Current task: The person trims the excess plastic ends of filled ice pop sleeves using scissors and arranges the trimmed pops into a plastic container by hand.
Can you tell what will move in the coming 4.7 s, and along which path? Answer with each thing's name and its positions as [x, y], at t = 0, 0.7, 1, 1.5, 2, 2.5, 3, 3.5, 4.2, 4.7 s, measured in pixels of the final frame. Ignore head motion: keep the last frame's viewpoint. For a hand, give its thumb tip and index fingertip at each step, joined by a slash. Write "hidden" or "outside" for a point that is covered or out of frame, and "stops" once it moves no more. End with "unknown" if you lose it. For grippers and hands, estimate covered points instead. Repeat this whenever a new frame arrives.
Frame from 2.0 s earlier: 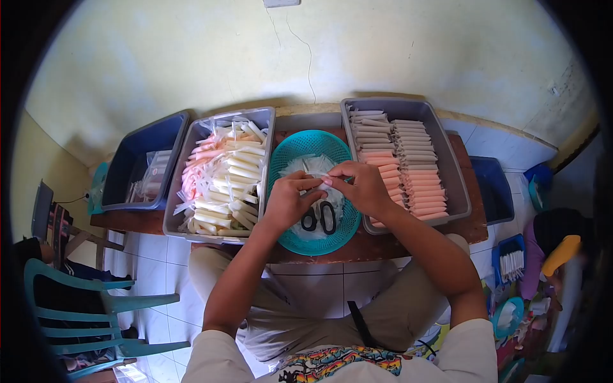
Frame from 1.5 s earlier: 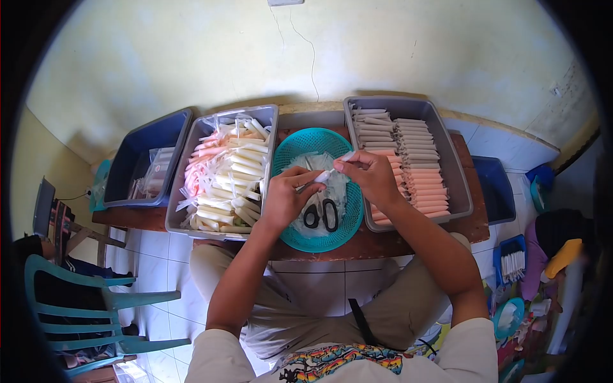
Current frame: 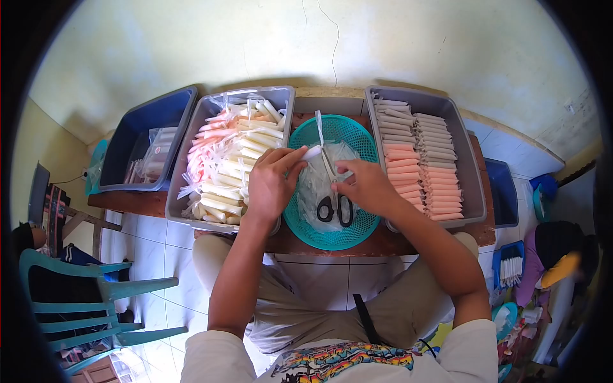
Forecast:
white ice pop: [306, 156] [310, 163] [306, 160] [292, 152] [303, 160] [306, 164] [305, 166] [303, 165] stops
black-handled scissors: [333, 192] [334, 187] [338, 188] [353, 181] [348, 187] [347, 190] [345, 191] [342, 190] [338, 182] [329, 186]
left hand: [304, 165]/[304, 150] [307, 171]/[308, 156] [303, 170]/[304, 154] [288, 161]/[289, 146] [296, 168]/[301, 154] [300, 172]/[306, 159] [299, 172]/[304, 159] [296, 173]/[300, 161] [299, 168]/[297, 152] [302, 168]/[301, 152]
right hand: [333, 184]/[337, 163] [327, 210]/[341, 177] [334, 211]/[347, 171] [343, 217]/[350, 162] [340, 223]/[341, 170] [342, 223]/[343, 174] [340, 226]/[344, 179] [334, 224]/[341, 176] [326, 205]/[339, 165] [328, 204]/[332, 171]

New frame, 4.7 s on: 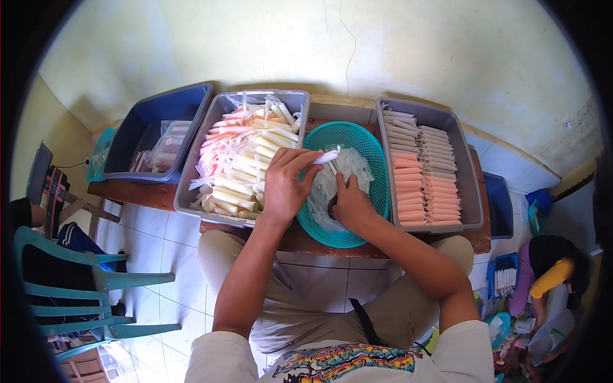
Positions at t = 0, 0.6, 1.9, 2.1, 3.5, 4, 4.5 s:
white ice pop: [320, 160] [323, 156] [424, 144] [434, 137] [432, 127] stops
black-handled scissors: [339, 188] [345, 190] [436, 199] stops
left hand: [318, 167]/[319, 151] [326, 169]/[321, 135] [420, 145]/[414, 134] [427, 137]/[426, 129] [420, 137]/[428, 127] [420, 139]/[426, 127] [424, 138]/[434, 131]
right hand: [336, 206]/[341, 175] [338, 206]/[344, 177] [439, 152]/[438, 144] [446, 143]/[446, 138] [440, 130]/[438, 130] [439, 130]/[437, 131] [449, 141]/[443, 132]

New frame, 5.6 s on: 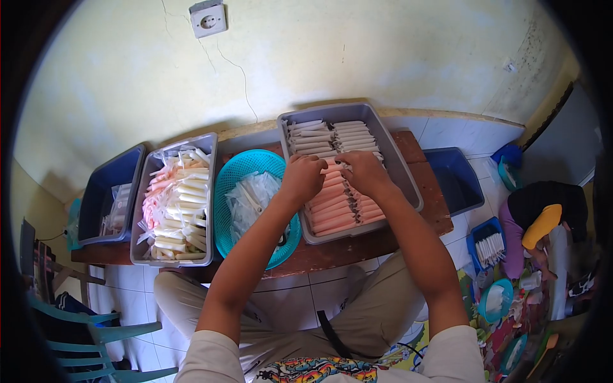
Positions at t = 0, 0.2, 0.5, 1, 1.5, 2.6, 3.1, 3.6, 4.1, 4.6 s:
pink ice pop: [331, 173] [330, 178] [327, 180] [327, 181] [337, 175] [271, 188] [255, 200] [256, 197] [239, 195] [236, 192]
left hand: [321, 175]/[324, 171] [315, 182]/[318, 181] [312, 184]/[313, 187] [311, 189]/[313, 187] [323, 180]/[324, 173] [269, 183]/[256, 161] [262, 203]/[239, 168] [261, 203]/[258, 191] [241, 205]/[241, 189] [238, 203]/[236, 187]
right hand: [343, 171]/[339, 159] [340, 183]/[337, 174] [337, 194]/[336, 184] [337, 193]/[339, 182] [349, 178]/[350, 169] [275, 192]/[275, 183] [254, 197]/[258, 191] [260, 180]/[263, 181] [260, 168]/[258, 169] [259, 162]/[258, 164]

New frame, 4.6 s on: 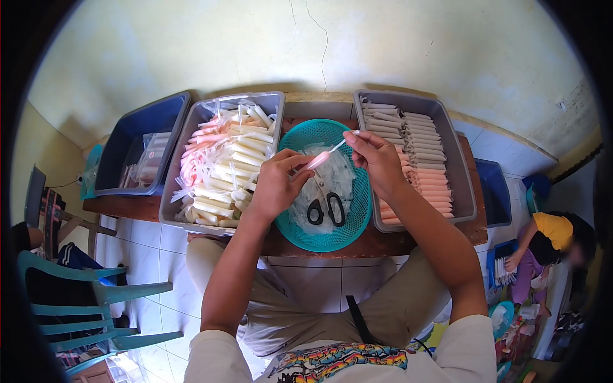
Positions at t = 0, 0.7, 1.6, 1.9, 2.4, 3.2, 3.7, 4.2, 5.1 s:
black-handled scissors: [323, 193] [323, 193] [321, 192] [322, 191] [331, 186] [334, 187] [332, 186] stops
pink ice pop: [314, 163] [306, 161] [296, 160] stops
left hand: [312, 174]/[314, 157] [303, 171]/[302, 155] [295, 169]/[291, 154] [295, 170]/[292, 156] [288, 164]/[284, 151] [287, 165]/[287, 150] [287, 166]/[288, 154] [290, 169]/[297, 154] [284, 167]/[288, 153]
right hand: [349, 135]/[343, 137] [350, 135]/[342, 132] [316, 213]/[327, 188] [322, 207]/[327, 176] [330, 211]/[331, 168] [326, 217]/[328, 164] [329, 213]/[326, 164] [326, 216]/[327, 168] [320, 208]/[330, 163]

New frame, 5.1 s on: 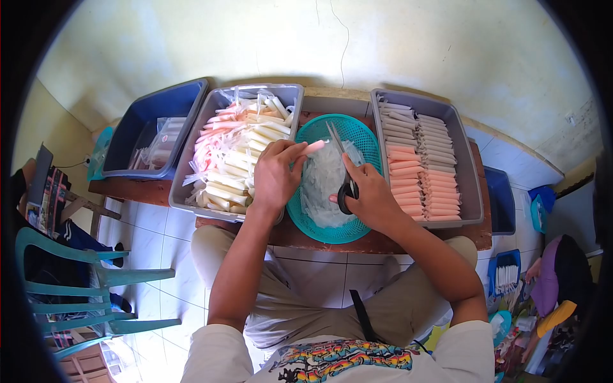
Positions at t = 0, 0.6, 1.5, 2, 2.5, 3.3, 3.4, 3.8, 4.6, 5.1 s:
black-handled scissors: [348, 175] [338, 183] [333, 185] [339, 185] stops
pink ice pop: [309, 149] [313, 150] [319, 152] [335, 158] [396, 154] [445, 162] stops
left hand: [301, 157]/[306, 143] [305, 158]/[308, 144] [314, 160]/[315, 145] [336, 166]/[334, 153] [400, 163]/[393, 153] [435, 162]/[434, 154] [433, 162]/[433, 154] [429, 165]/[431, 157] [424, 174]/[431, 163] [424, 173]/[431, 161]
right hand: [334, 200]/[347, 157] [332, 205]/[338, 168] [327, 208]/[334, 173] [341, 204]/[344, 170] [397, 170]/[404, 166] [458, 164]/[456, 162] [458, 164]/[455, 163] [456, 160]/[452, 162] stops

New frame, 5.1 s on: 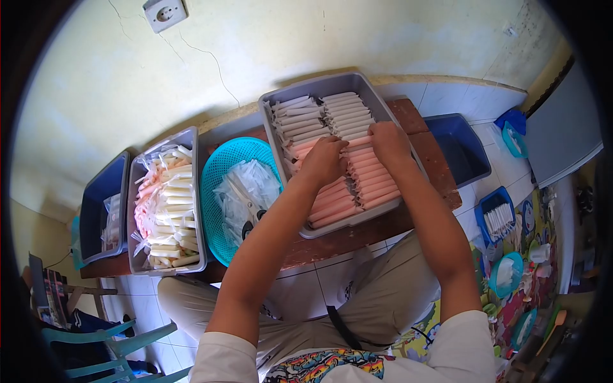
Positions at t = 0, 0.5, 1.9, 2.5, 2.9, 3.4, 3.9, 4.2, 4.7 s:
pink ice pop: hidden hidden [329, 164] [331, 156] [304, 146] [280, 163] [246, 168] [245, 180] [230, 184]
left hand: [342, 159]/[346, 143] [338, 142]/[343, 136] [310, 170]/[312, 167] [321, 161]/[319, 154] [306, 143]/[301, 135] [277, 157]/[273, 145] [250, 170]/[244, 154] [251, 184]/[245, 167] [232, 195]/[227, 176]
right hand: [374, 133]/[374, 135] [364, 122]/[365, 114] [339, 165]/[335, 158] [343, 157]/[344, 152] [308, 158]/[310, 150] [290, 152]/[283, 136] [251, 154]/[250, 144] [247, 161]/[250, 156] [241, 156]/[243, 158]

